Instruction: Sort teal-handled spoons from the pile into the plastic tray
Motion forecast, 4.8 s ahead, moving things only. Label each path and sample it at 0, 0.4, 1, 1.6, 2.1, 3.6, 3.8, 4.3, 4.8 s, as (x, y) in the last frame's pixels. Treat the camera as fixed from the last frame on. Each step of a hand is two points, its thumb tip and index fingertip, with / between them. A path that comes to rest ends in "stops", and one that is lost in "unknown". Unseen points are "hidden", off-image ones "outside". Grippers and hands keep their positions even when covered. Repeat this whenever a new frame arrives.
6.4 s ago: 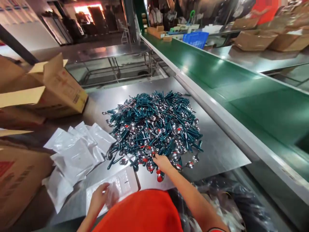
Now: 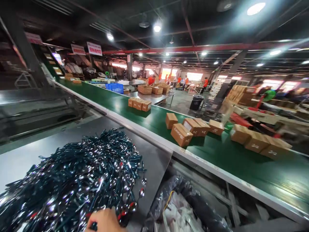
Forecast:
small handful of teal-handled spoons: hidden hidden hidden (105, 228) outside hidden hidden hidden hidden
right hand: (176, 176)/(172, 179) (126, 194)/(123, 194) (133, 212)/(129, 215) (108, 221)/(105, 225) (75, 223)/(82, 219) outside outside outside outside

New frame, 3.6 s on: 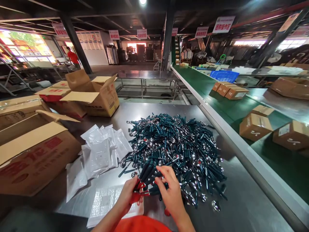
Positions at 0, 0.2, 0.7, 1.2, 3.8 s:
bunch of teal-handled spoons: (145, 179) (146, 179) (148, 185) (148, 187) (158, 189)
left hand: (139, 174)/(142, 187) (140, 175)/(141, 187) (141, 178)/(141, 190) (142, 180)/(144, 195) (134, 180)/(134, 186)
right hand: (158, 176)/(155, 169) (158, 177)/(159, 176) (160, 179)/(156, 176) (160, 180)/(156, 171) (162, 178)/(166, 180)

